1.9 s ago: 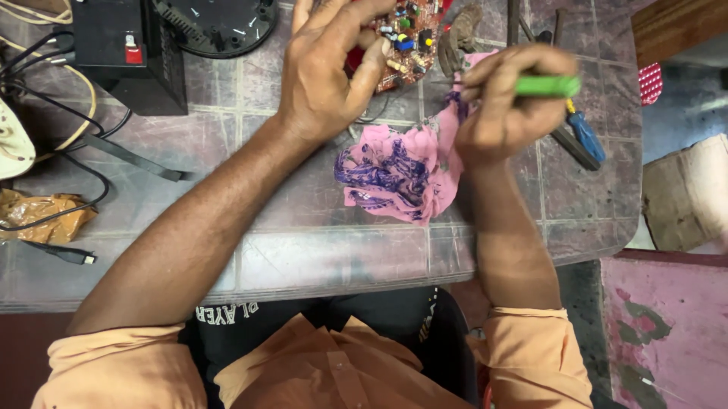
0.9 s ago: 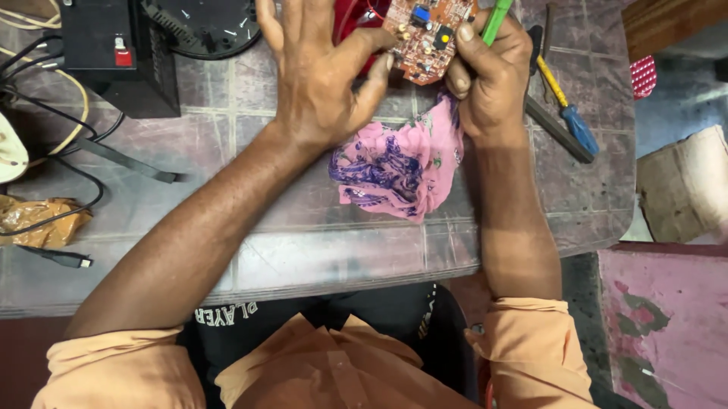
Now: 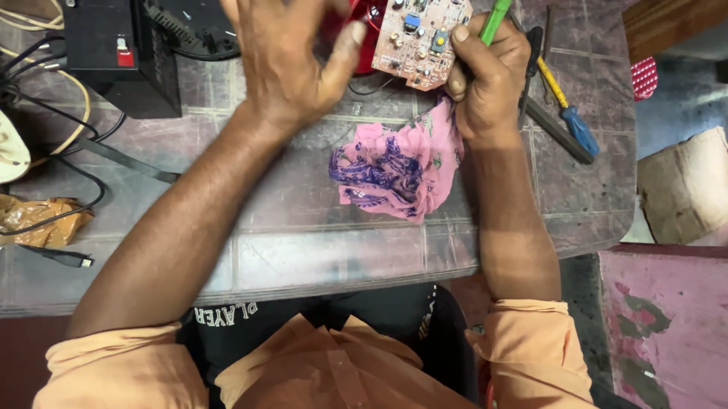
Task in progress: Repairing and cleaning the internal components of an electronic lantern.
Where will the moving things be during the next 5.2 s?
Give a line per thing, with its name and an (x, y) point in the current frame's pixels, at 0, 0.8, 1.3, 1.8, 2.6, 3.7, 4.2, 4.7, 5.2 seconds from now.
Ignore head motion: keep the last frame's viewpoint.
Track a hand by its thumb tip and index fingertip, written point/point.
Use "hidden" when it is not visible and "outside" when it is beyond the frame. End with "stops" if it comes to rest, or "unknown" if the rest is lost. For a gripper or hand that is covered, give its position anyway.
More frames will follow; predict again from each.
green-handled screwdriver: (490, 32) (482, 36) (480, 35) (483, 37) (500, 40) (498, 36) (542, 42) (533, 29) (507, 49)
pink and purple patterned cloth: (399, 165) (399, 165) (418, 179) (431, 182) (431, 187) (422, 174) stops
red lantern housing: (364, 30) (367, 32) (352, 20) stops
left hand: (353, 33)/(333, 18) (359, 13)/(333, 36) (444, 148)/(423, 115) (427, 130)/(435, 121) (448, 153)/(404, 134) (388, 62)/(379, 38) (379, 72)/(385, 47) (381, 78)/(382, 37) (384, 76)/(383, 32)
right hand: (461, 31)/(458, 37) (454, 34)/(454, 42) (458, 28)/(451, 38) (458, 31)/(454, 44) (468, 32)/(465, 39) (470, 30)/(464, 35) (572, 10)/(539, 15) (503, 25)/(524, 13) (474, 44)/(489, 33)

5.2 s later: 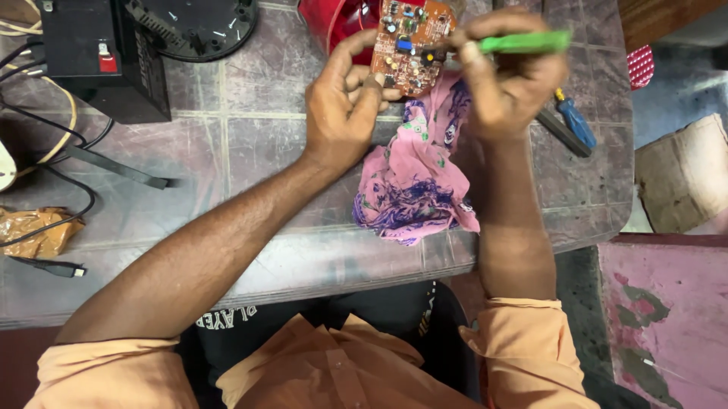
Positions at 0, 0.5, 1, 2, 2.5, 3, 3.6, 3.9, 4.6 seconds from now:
green-handled screwdriver: (498, 44) (483, 52) (495, 52) (522, 35) (541, 34) (507, 45) (486, 67) (467, 67) (498, 58)
right hand: (465, 40)/(480, 29) (453, 40)/(468, 34) (469, 41)/(482, 35) (487, 33)/(500, 21) (507, 31)/(518, 22) (475, 42)/(487, 27) (454, 62)/(463, 62) (448, 61)/(455, 57) (462, 51)/(477, 45)

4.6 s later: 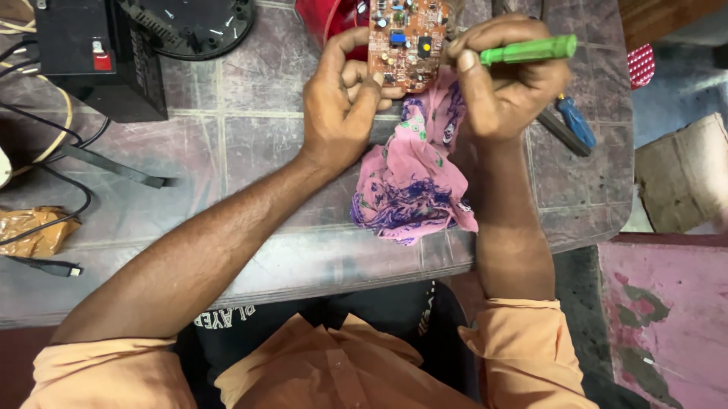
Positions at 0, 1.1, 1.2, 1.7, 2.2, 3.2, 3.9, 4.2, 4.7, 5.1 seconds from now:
green-handled screwdriver: (498, 56) (464, 49) (468, 39) (481, 28) (482, 54) (480, 75) (477, 82) (457, 74) (460, 73) (470, 65)
right hand: (462, 49)/(476, 43) (438, 39)/(451, 37) (437, 35)/(453, 30) (465, 27)/(475, 14) (445, 55)/(454, 44) (452, 58)/(455, 58) (444, 67)/(447, 70) (435, 58)/(443, 59) (436, 55)/(444, 59) (448, 52)/(455, 52)

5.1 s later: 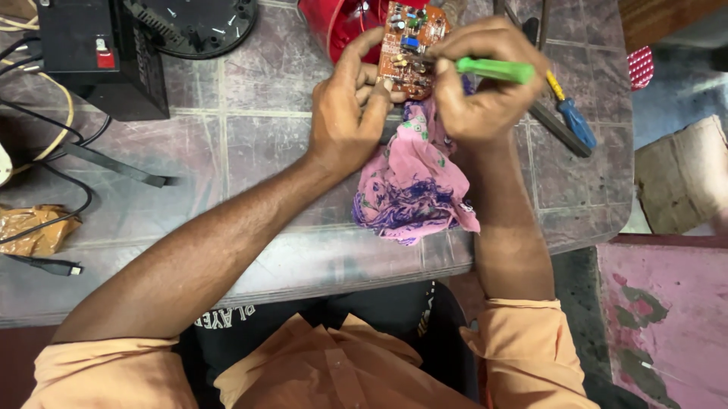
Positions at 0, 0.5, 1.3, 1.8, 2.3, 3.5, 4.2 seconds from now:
orange circuit board: (414, 49) (412, 44) (406, 40) (406, 35) (396, 31) (390, 31) (389, 29)
green-handled screwdriver: (471, 66) (464, 68) (474, 57) (483, 68) (489, 72) stops
pink and purple patterned cloth: (415, 175) (415, 175) (415, 175) (415, 175) (408, 177) (395, 104) (408, 100)
left hand: (380, 84)/(378, 28) (375, 78)/(371, 21) (361, 72)/(362, 16) (365, 69)/(365, 11) (358, 60)/(351, 2) (366, 73)/(366, 24) (366, 74)/(362, 24)
right hand: (449, 53)/(456, 53) (442, 59)/(448, 60) (450, 52)/(458, 50) (490, 89)/(504, 78) (403, 151)/(397, 127) (409, 61)/(411, 46) (411, 64)/(420, 42)

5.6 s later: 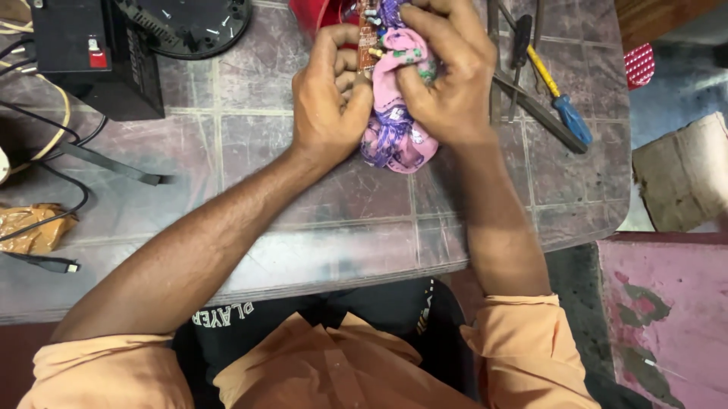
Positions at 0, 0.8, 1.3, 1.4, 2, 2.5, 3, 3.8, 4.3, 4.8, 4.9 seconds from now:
orange circuit board: (375, 34) (394, 46) (368, 50) (370, 47) (384, 29) (374, 17) (392, 38) (393, 36) (394, 35) (402, 40) (399, 38)
pink and purple patterned cloth: (397, 98) (420, 104) (383, 96) (384, 96) (406, 88) (383, 97) (440, 91) (393, 109) (399, 103) (465, 112) (460, 108)
left hand: (357, 76)/(359, 33) (357, 79)/(360, 43) (369, 82)/(363, 41) (370, 82)/(363, 42) (357, 73)/(359, 40) (370, 76)/(362, 26) (362, 74)/(358, 28) (373, 88)/(381, 39) (372, 72)/(376, 42) (366, 61)/(367, 39) (362, 62)/(361, 25)
right hand: (412, 49)/(417, 10) (438, 56)/(442, 37) (405, 58)/(399, 6) (399, 65)/(396, 7) (443, 43)/(454, 14) (388, 80)/(385, 37) (484, 35)/(485, 28) (385, 75)/(396, 39) (413, 44)/(432, 27) (497, 23)/(497, 19) (496, 26)/(506, 20)

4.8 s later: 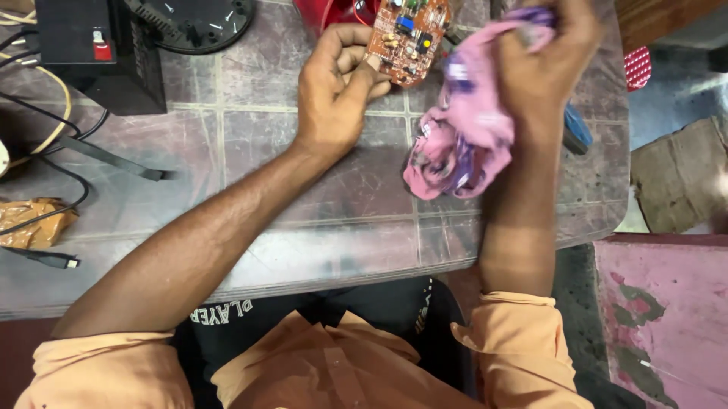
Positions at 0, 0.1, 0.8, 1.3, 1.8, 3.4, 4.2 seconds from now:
orange circuit board: (409, 38) (407, 36) (398, 35) (400, 32) (401, 46) (368, 69) (368, 69)
pink and purple patterned cloth: (472, 111) (466, 107) (430, 96) (453, 82) (506, 93) (425, 96) (416, 103)
red lantern housing: (336, 14) (336, 14) (336, 14) (336, 14) (336, 14) (355, 22) (357, 19)
left hand: (373, 58)/(374, 35) (369, 59)/(369, 21) (367, 66)/(378, 24) (359, 59)/(362, 7) (355, 52)/(372, 23) (327, 36)/(323, 8) (337, 42)/(332, 1)
right hand: (505, 22)/(506, 18) (504, 25)/(514, 20) (453, 28)/(452, 14) (512, 22)/outside (600, 11)/outside (448, 16)/outside (437, 26)/outside

